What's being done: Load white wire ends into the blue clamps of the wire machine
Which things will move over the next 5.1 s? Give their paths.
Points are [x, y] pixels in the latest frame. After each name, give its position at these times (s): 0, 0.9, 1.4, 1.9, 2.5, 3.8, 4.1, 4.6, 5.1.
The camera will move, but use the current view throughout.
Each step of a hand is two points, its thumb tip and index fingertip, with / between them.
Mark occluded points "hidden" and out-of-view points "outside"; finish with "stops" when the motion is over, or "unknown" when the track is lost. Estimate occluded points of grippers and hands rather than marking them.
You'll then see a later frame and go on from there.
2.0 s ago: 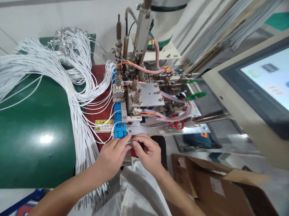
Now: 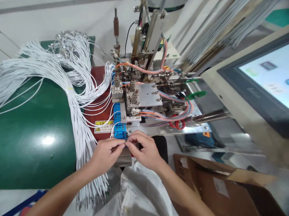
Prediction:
white cable: [124, 143] [124, 140] [121, 135] [121, 135] [122, 135] [117, 123] stops
left hand: [123, 145]/[128, 146] [123, 141]/[123, 135] [115, 135]/[119, 136] [115, 135]/[119, 137] [114, 138]/[118, 137] [128, 143]/[131, 138] [127, 140]/[130, 138] [124, 139]/[126, 139] [123, 144]/[126, 148]
right hand: [129, 142]/[128, 146] [130, 138]/[129, 142] [131, 135]/[130, 139] [132, 133]/[130, 137] [130, 129]/[132, 139] [135, 138]/[133, 141] [133, 139]/[132, 140] [131, 137]/[130, 140] [129, 142]/[128, 145]

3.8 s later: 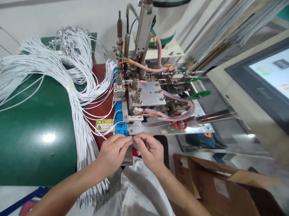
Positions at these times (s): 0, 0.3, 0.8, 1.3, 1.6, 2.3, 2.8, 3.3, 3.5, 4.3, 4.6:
white cable: [131, 139] [130, 138] [127, 138] [126, 143] [124, 138] [124, 137] [123, 135] [122, 134] [122, 134] [122, 134] [118, 124]
left hand: [129, 142]/[133, 138] [128, 140]/[131, 138] [125, 138]/[128, 138] [124, 144]/[127, 147] [124, 140]/[125, 141] [125, 140]/[128, 132] [117, 137]/[122, 136] [115, 135]/[119, 136] [115, 135]/[119, 137] [117, 134]/[118, 136] [114, 130]/[118, 127]
right hand: [137, 138]/[134, 141] [135, 139]/[133, 140] [132, 137]/[131, 140] [130, 142]/[130, 145] [129, 137]/[129, 144] [131, 137]/[130, 140] [133, 134]/[132, 137] [133, 135]/[131, 137] [133, 133]/[131, 137] [133, 128]/[135, 137] [144, 126]/[140, 135]

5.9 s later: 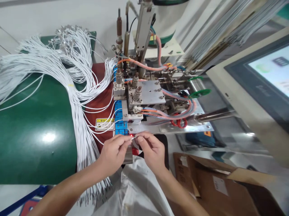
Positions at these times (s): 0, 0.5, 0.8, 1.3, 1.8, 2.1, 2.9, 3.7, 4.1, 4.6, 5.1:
white cable: [132, 139] [130, 139] [129, 139] [128, 140] [127, 139] [125, 137] [123, 133] [118, 121] stops
white cable: hidden hidden hidden hidden hidden hidden hidden hidden [117, 169] [132, 141] [131, 139]
left hand: [129, 141]/[133, 139] [128, 140]/[131, 143] [128, 141]/[132, 142] [125, 142]/[128, 146] [126, 141]/[129, 139] [123, 140]/[127, 136] [116, 134]/[118, 136] [111, 149]/[114, 148] [112, 159]/[108, 164] [129, 143]/[134, 136] [130, 141]/[133, 140]
right hand: [139, 138]/[136, 139] [135, 138]/[134, 141] [134, 138]/[133, 141] [132, 138]/[132, 145] [132, 137]/[131, 140] [133, 136]/[132, 139] [132, 131]/[131, 135] [146, 125]/[141, 132] [144, 129]/[140, 137] [139, 139]/[135, 138] [136, 139]/[134, 140]

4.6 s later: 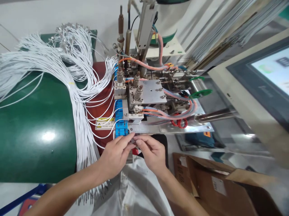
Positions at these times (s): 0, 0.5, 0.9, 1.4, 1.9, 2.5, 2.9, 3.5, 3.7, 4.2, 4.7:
white cable: [132, 141] [131, 138] [129, 137] [128, 140] [126, 136] [127, 137] [123, 133] [123, 132] [123, 132] [118, 120] [118, 120]
left hand: [129, 143]/[134, 135] [130, 141]/[133, 140] [127, 139]/[129, 139] [127, 142]/[131, 144] [125, 138]/[127, 138] [125, 139]/[126, 133] [117, 134]/[122, 134] [117, 133]/[119, 136] [116, 135]/[119, 136] [108, 152]/[113, 148] [116, 155]/[116, 157]
right hand: [139, 139]/[135, 138] [136, 138]/[134, 140] [134, 137]/[132, 140] [133, 138]/[135, 142] [132, 137]/[131, 140] [133, 136]/[133, 141] [133, 133]/[131, 137] [131, 129]/[131, 135] [131, 127]/[132, 136] [145, 125]/[141, 132] [142, 136]/[137, 142]

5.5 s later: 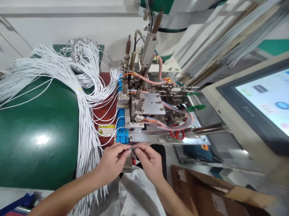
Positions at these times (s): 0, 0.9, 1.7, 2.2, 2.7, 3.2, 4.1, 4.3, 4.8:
white cable: [131, 149] [128, 147] [128, 152] [129, 144] [128, 144] [126, 139] [123, 133] [121, 127] [121, 127]
left hand: [127, 151]/[132, 148] [125, 148]/[127, 148] [124, 153]/[127, 158] [125, 147]/[126, 146] [124, 146]/[127, 143] [119, 140]/[122, 142] [112, 145]/[120, 139] [109, 159]/[113, 157] [118, 152]/[117, 156]
right hand: [136, 148]/[134, 149] [132, 145]/[130, 150] [131, 150]/[131, 156] [133, 143]/[131, 145] [134, 144]/[132, 147] [133, 141]/[131, 143] [141, 133]/[138, 140] [146, 134]/[143, 142] [149, 143]/[140, 148]

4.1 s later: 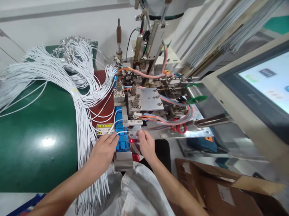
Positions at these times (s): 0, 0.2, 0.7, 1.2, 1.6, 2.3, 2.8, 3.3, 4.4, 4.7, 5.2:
white cable: [121, 133] [118, 126] stops
white cable: hidden hidden [128, 154] [134, 144] [131, 146] [128, 143] [128, 147] [127, 143] [124, 139] stops
left hand: [111, 145]/[119, 138] [109, 160]/[113, 157] [117, 152]/[116, 156] [130, 147]/[134, 145] [130, 147]/[131, 154] [127, 145]/[129, 148] [126, 149]/[127, 153] [125, 146]/[127, 149] [116, 139]/[120, 142] [116, 141]/[119, 144] [114, 143]/[119, 144]
right hand: [140, 130]/[137, 138] [145, 131]/[143, 140] [148, 141]/[139, 147] [140, 143]/[136, 142] [135, 144]/[134, 148] [132, 143]/[131, 146] [132, 145]/[133, 152] [130, 142]/[131, 146] [134, 139]/[131, 142] [132, 135]/[130, 140] [131, 135]/[133, 143]

